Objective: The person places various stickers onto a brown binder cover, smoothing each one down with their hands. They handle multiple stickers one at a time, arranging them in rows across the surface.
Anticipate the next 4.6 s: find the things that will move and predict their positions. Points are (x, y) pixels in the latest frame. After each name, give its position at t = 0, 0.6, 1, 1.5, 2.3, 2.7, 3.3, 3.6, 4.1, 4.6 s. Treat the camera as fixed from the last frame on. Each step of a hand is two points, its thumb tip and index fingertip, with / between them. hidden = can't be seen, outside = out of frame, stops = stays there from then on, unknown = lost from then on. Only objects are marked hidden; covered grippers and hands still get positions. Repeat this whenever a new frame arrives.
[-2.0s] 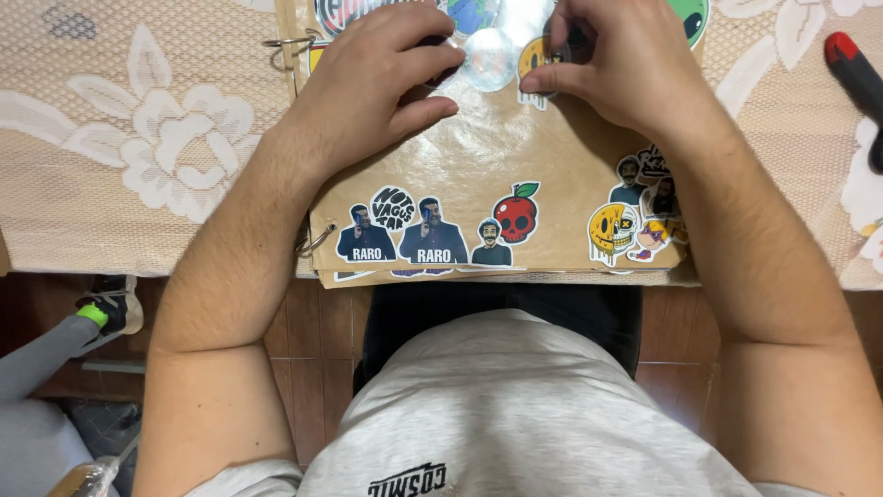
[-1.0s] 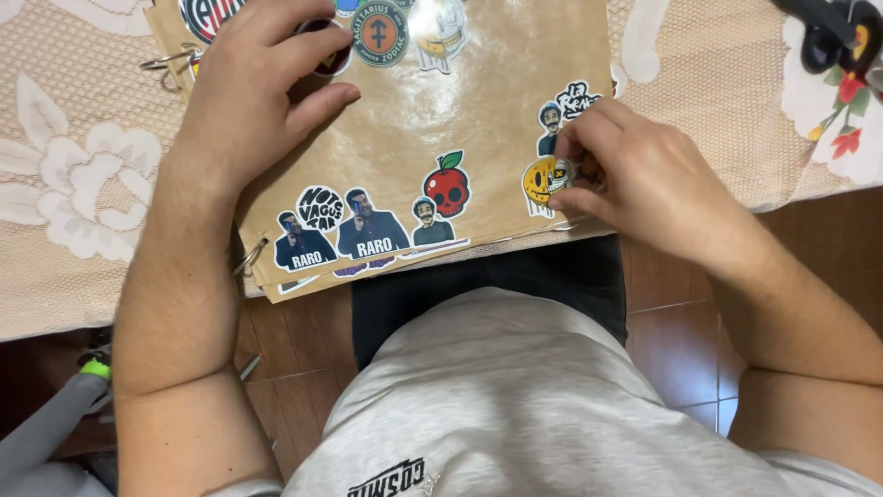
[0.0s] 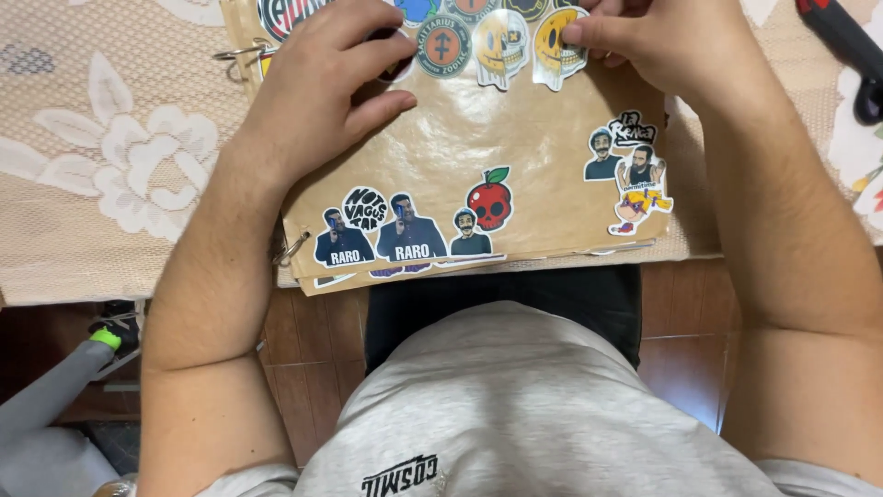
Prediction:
red apple skull sticker: (488, 203) (488, 203) (488, 203) (488, 203) (489, 207) (526, 173) (592, 45) stops
right hand: (567, 34)/(581, 36) (551, 37)/(584, 41) (542, 46)/(592, 33) (556, 69)/(546, 64) (485, 198)/(500, 183) (532, 162)/(545, 155) (589, 29)/(664, 26) (605, 26)/(670, 23) unknown

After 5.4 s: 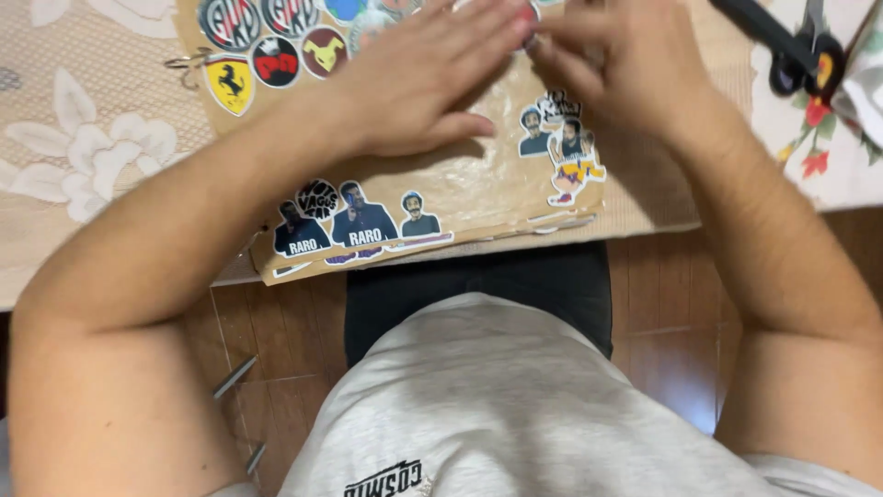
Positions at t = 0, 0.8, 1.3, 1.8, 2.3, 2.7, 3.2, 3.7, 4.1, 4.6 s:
left hand: (499, 133)/(523, 29) (512, 155)/(533, 41) (505, 153)/(530, 45) (476, 95)/outside (407, 48)/(413, 33) (372, 230)/(443, 64) (372, 229)/(441, 71) (374, 228)/(441, 71) (521, 186)/(539, 56) (567, 193)/(570, 61)
right hand: (536, 63)/(544, 47) (537, 53)/(557, 74) (761, 294)/(788, 301) (546, 55)/(532, 16) (514, 39)/(558, 11) (423, 239)/(423, 195) (401, 234)/(419, 193) (428, 210)/(428, 176) (575, 153)/(576, 111) (567, 152)/(590, 126)

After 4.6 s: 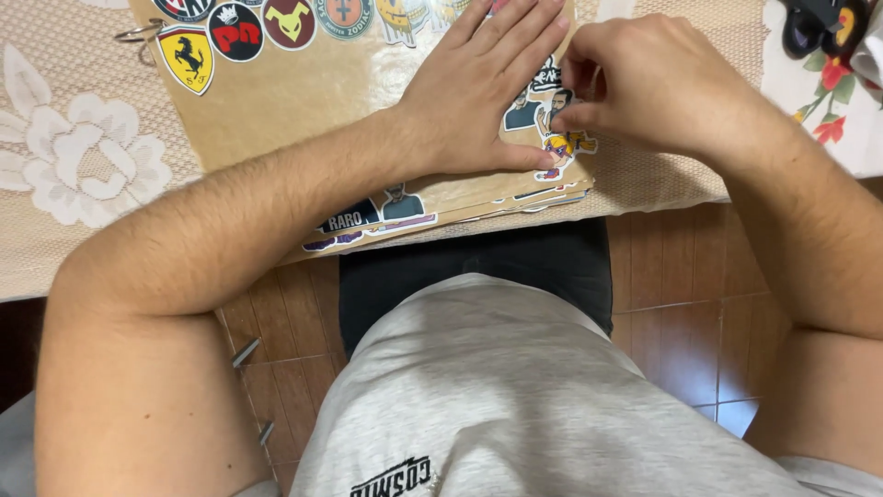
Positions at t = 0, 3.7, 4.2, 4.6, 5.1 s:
bearded man in tank top sticker: (560, 110) outside stops
left hand: (560, 167)/(563, 20) (516, 107)/(525, 7) outside unknown
right hand: (561, 123)/(586, 93) outside unknown

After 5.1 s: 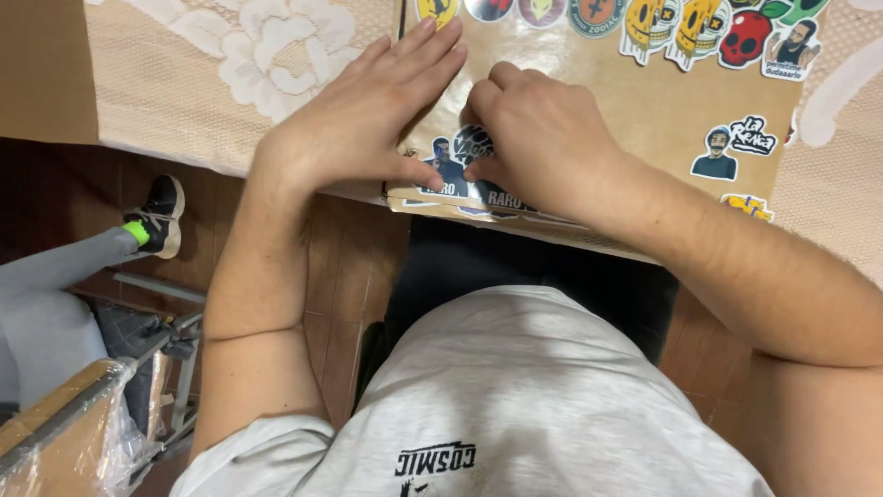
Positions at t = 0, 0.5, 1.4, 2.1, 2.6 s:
round black-and-white lettering sticker: (472, 144) (466, 148) (434, 51) (431, 47) (425, 46)
left hand: (438, 192)/(465, 49) (437, 194)/(464, 49) (380, 98)/(395, 12) (392, 110)/(400, 18) (426, 119)/(426, 55)
right hand: (471, 175)/(480, 123) (472, 152)/(487, 139) (433, 34)/(450, 16) (431, 33)/(447, 15) (452, 31)/(475, 16)

